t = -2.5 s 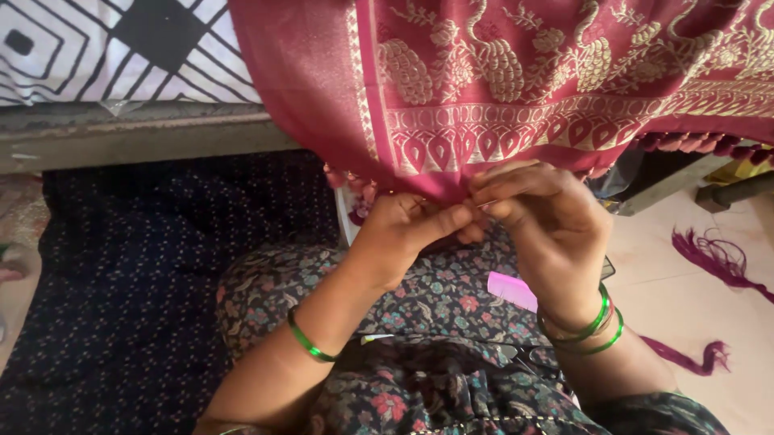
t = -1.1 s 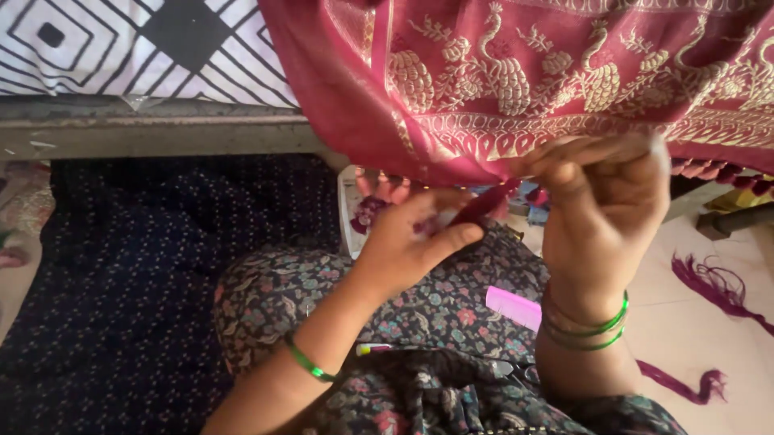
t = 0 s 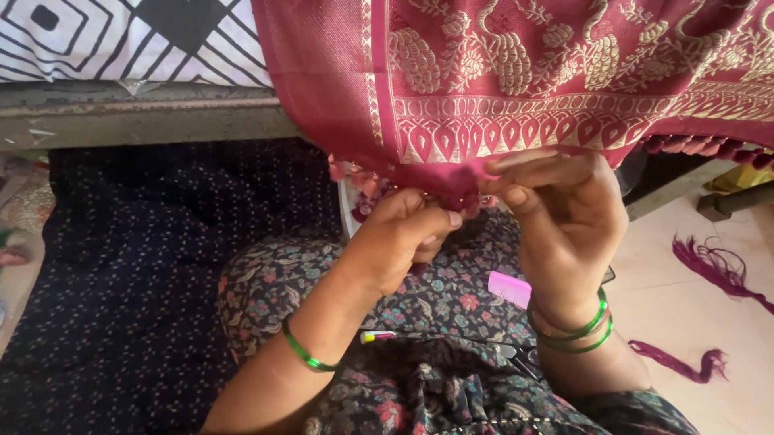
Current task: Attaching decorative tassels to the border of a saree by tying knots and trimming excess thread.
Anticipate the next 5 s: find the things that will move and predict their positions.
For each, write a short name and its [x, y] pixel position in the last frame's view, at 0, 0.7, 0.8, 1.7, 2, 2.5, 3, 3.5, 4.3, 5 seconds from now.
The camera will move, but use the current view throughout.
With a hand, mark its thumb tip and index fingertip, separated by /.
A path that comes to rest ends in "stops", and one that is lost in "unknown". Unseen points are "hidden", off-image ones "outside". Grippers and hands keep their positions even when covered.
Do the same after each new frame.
red and gold saree: [502, 82] [484, 81] [485, 82] [488, 86] [491, 86] [498, 86] [506, 89] [502, 86] [500, 89] [498, 92]
maroon tassel thread bundle: [455, 205] [632, 330] [653, 356] [433, 240] [433, 242] [433, 244] [433, 247] [492, 210] [589, 149] [514, 251]
thin metal needle: [489, 179] hidden hidden [439, 199] [436, 203] [453, 207] [473, 212] [487, 208] [737, 97] hidden
left hand: [454, 217]/[469, 218] [430, 215]/[436, 176] [423, 205]/[432, 165] [428, 216]/[431, 210] [430, 217]/[431, 214] [428, 224]/[429, 222] [449, 202]/[474, 216] [474, 215]/[480, 228] [448, 211]/[461, 221] [424, 223]/[433, 205]
right hand: [511, 180]/[526, 174] [710, 325]/[715, 327] [723, 320]/[730, 321] [473, 208]/[455, 192] [478, 211]/[454, 192] [452, 222]/[435, 207] [487, 208]/[488, 199] [521, 194]/[533, 194] [766, 109]/[736, 105] [720, 260]/[682, 270]

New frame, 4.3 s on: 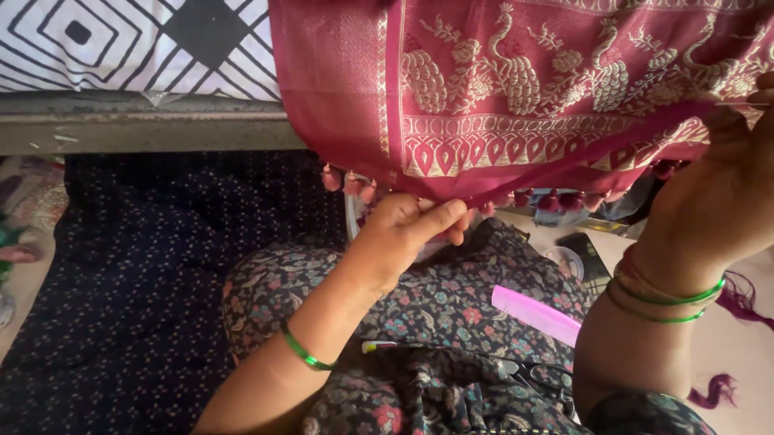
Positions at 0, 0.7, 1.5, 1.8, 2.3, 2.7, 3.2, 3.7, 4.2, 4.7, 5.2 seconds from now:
red and gold saree: [508, 92] [506, 95] [507, 89] [502, 91] [475, 95] [483, 88] [498, 78] [512, 71] stops
maroon tassel thread bundle: [593, 151] [518, 248] [431, 213] [424, 217] [411, 224] [415, 215] [413, 210] [414, 235] [427, 208] [427, 218] [460, 226]
pink plastic comb: [539, 315] [539, 315] [539, 315] [539, 315] [546, 315] [532, 260] [538, 228] [508, 202] [445, 318] [420, 237] [420, 237]
left hand: [455, 208]/[468, 219] [432, 220]/[441, 203] [422, 217]/[422, 210] [453, 194]/[465, 194] [423, 189]/[441, 195] [419, 180]/[431, 192] [426, 179]/[435, 190] [429, 179]/[438, 186] [432, 202]/[437, 207] [419, 208]/[409, 196] [443, 198]/[457, 195]
right hand: [767, 116]/[737, 111] [719, 258]/[682, 268] [445, 185]/[430, 197] [449, 209]/[432, 215] [522, 317]/[521, 287] [520, 282]/[484, 249] [474, 237]/[461, 245] [473, 213]/[457, 198] [432, 340]/[427, 321] [438, 197]/[426, 210] [463, 223]/[460, 230]

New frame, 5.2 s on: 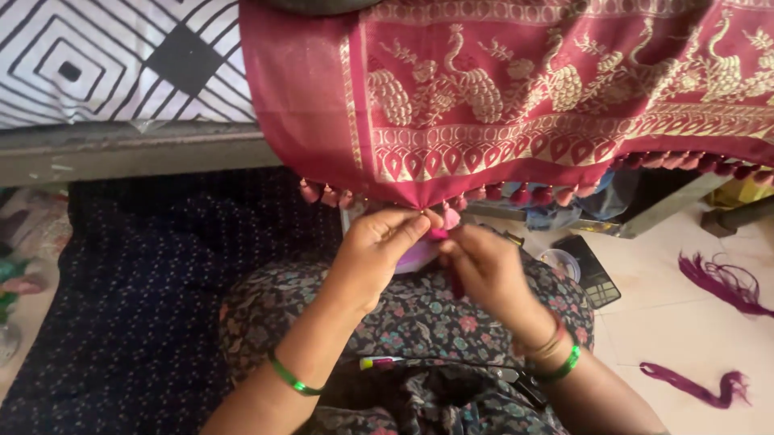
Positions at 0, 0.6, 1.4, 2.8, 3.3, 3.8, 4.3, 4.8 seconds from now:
red and gold saree: [484, 99] [468, 126] [443, 120] [480, 94] [473, 86] [467, 86] [464, 93] [452, 106]
maroon tassel thread bundle: [445, 248] [402, 236] hidden [412, 229] [410, 247] [409, 242] [408, 237] hidden
left hand: [426, 222]/[439, 218] [408, 205]/[399, 203] [406, 207]/[397, 200] [415, 204]/[420, 200] [424, 212]/[437, 210] [413, 200]/[427, 203] [395, 201]/[409, 202] [406, 203]/[422, 204]
right hand: [449, 243]/[447, 250] [419, 258]/[428, 259] [413, 235]/[411, 221] [504, 123]/[487, 108] [427, 243]/[422, 252] [553, 219]/[557, 231] [588, 259]/[589, 255] [518, 251]/[510, 248]

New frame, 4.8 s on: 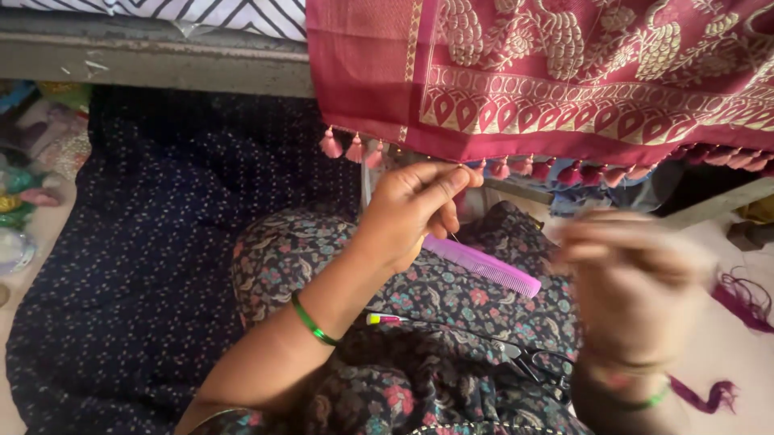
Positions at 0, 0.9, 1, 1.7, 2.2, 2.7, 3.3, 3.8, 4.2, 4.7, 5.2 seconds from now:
red and gold saree: [532, 75] [522, 81] [523, 83] [538, 58] [553, 54] [543, 62] [545, 70] [549, 49] [548, 54] [558, 56] [580, 55]
maroon tassel thread bundle: hidden hidden hidden [425, 221] [421, 216] [417, 212] [424, 212] [422, 212] [435, 197] stops
fine gold tying thread: [455, 237] hidden hidden [446, 178] hidden hidden hidden hidden hidden [452, 202] hidden
left hand: [459, 177]/[474, 181] [461, 180]/[475, 181] [456, 180]/[469, 181] [447, 184]/[458, 181] [428, 173]/[428, 154] [432, 181]/[438, 182] [437, 186]/[442, 182] [437, 187]/[443, 184] [432, 184]/[439, 179] [439, 183]/[441, 176] [428, 176]/[434, 166]
right hand: [581, 248]/[575, 243] [454, 246]/[470, 213] [455, 250]/[463, 227] [457, 146]/[447, 141] [435, 131]/[433, 130] [445, 197]/[442, 165] [464, 191]/[464, 173] [455, 197]/[468, 174] [470, 212]/[459, 192] [492, 228]/[467, 213] [436, 140]/[432, 133]

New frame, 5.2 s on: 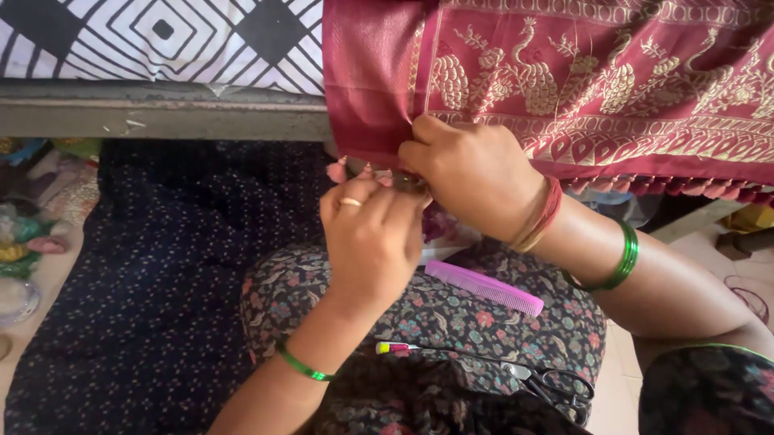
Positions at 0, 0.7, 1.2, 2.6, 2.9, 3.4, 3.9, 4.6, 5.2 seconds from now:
red and gold saree: [544, 89] [528, 96] [548, 87] [517, 93] [531, 94] stops
left hand: [418, 203]/[422, 194] [425, 214]/[428, 202] [419, 196]/[420, 188] [432, 214]/[430, 203] [435, 213]/[426, 207] [418, 198]/[412, 192] [446, 217]/[440, 211] [446, 216]/[449, 207] [433, 208]/[434, 200]
right hand: [423, 168]/[419, 163] [466, 230]/[454, 220] [423, 178]/[419, 173] [451, 209]/[448, 202] [450, 202]/[446, 201] [451, 204]/[449, 200] [452, 205]/[456, 194] [487, 201]/[468, 189] [455, 213]/[447, 197]

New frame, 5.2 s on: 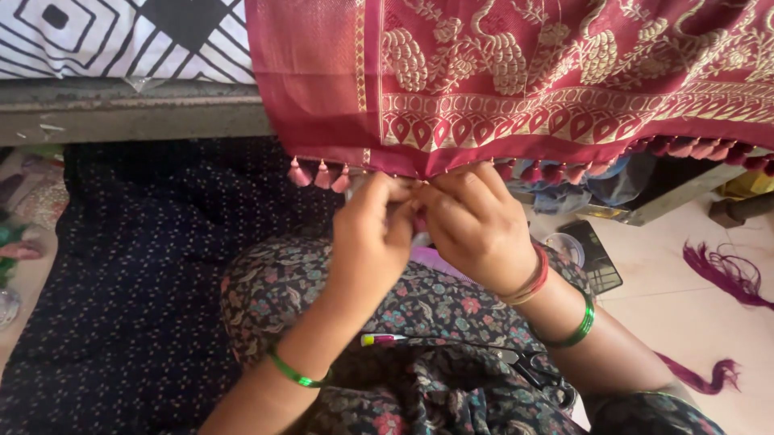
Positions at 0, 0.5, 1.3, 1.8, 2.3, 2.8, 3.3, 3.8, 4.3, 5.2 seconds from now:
left hand: [411, 202]/[411, 193] [423, 210]/[418, 210] [423, 220]/[420, 212] [410, 193]/[446, 171] [404, 203]/[400, 194] [401, 181]/[394, 186] [430, 205]/[429, 191] [411, 201]/[412, 199] [425, 214]/[421, 210] [403, 196]/[396, 201]
right hand: [432, 206]/[422, 191] [444, 213]/[436, 200] [449, 181]/[456, 174] [434, 211]/[433, 204] [447, 204]/[440, 190] [461, 204]/[436, 189] [450, 208]/[446, 197] [433, 201]/[423, 184] [452, 203]/[443, 192] [455, 204]/[455, 201]

